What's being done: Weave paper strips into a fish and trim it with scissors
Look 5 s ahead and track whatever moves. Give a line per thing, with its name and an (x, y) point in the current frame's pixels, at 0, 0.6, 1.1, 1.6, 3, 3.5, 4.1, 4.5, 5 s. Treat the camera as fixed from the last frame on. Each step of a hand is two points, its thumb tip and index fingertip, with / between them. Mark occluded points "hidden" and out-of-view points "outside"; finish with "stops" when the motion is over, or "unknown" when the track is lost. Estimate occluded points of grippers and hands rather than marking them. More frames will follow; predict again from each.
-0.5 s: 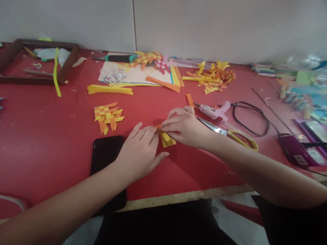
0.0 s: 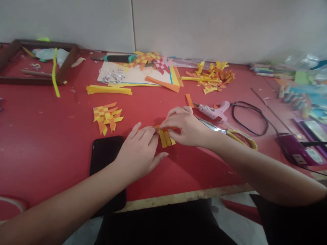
left hand: (166, 151)/(159, 133) (166, 151)/(159, 132) (165, 151)/(158, 133) (158, 140)/(159, 133) (166, 145)/(160, 133) (165, 143)/(160, 134) (157, 136)/(156, 135) (162, 138)/(161, 135) (158, 126)/(156, 127)
right hand: (169, 129)/(161, 131) (164, 127)/(161, 123) (164, 127)/(162, 122) (166, 126)/(162, 123) (172, 139)/(166, 135) stops

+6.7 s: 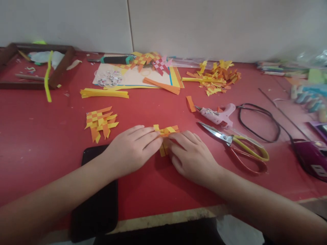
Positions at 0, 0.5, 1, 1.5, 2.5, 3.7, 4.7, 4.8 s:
orange and yellow paper strip weave: (164, 136) (162, 138) (163, 140) (160, 142) stops
left hand: (153, 145)/(160, 141) (151, 148)/(157, 143) (154, 142)/(159, 138) (155, 139)/(150, 141) (157, 144)/(156, 143) stops
right hand: (172, 149)/(167, 146) (176, 145)/(164, 140) (177, 141)/(166, 142) (170, 143)/(164, 141) (173, 148)/(166, 142) (166, 148)/(165, 141) (163, 150)/(166, 141) (162, 151)/(165, 140)

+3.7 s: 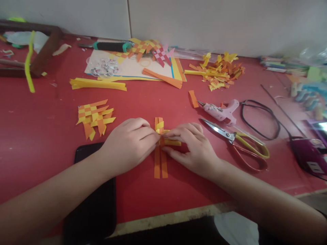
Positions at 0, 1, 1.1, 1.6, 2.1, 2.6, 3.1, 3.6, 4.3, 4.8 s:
right hand: (167, 145)/(166, 138) (164, 148)/(167, 138) (163, 148)/(167, 138) (162, 135)/(164, 130) (159, 129)/(161, 130) (185, 103)/(185, 106) (174, 128)/(169, 123) (163, 149)/(163, 127) stops

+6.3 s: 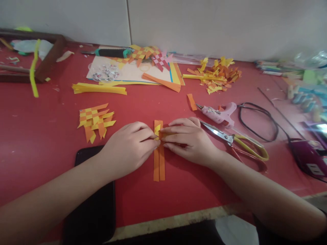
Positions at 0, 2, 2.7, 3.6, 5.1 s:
pink hot glue gun: (219, 115) (235, 115) (229, 119) (218, 126) (214, 119)
short orange paper scrap: (192, 102) (215, 90) (186, 112) (184, 112) (167, 100)
right hand: (166, 142)/(162, 141) (244, 115)/(233, 111) unknown

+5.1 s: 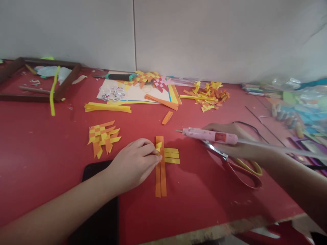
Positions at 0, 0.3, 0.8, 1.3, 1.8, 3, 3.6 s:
pink hot glue gun: (209, 135) (193, 145) (190, 145) (190, 145) (190, 144) (189, 152) (189, 153)
right hand: (212, 138)/(205, 133) (202, 152)/(202, 152) (198, 151)/(199, 152) (198, 150)/(200, 152) (199, 149)/(202, 151) (201, 154)/(206, 156) (200, 156)/(206, 156)

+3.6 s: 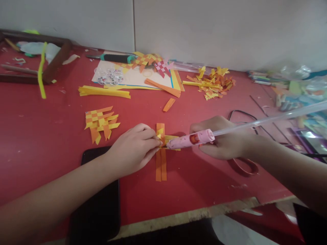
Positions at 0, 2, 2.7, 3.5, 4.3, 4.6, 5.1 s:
pink hot glue gun: (191, 140) (218, 127) stops
left hand: (160, 147)/(162, 146) (157, 148)/(161, 147) (157, 155)/(158, 149) (161, 157)/(161, 144) (161, 154)/(162, 144) stops
right hand: (202, 142)/(208, 143) (230, 116)/(222, 117) (162, 152)/(154, 158) (177, 143)/(177, 149) (170, 163)/(165, 158) stops

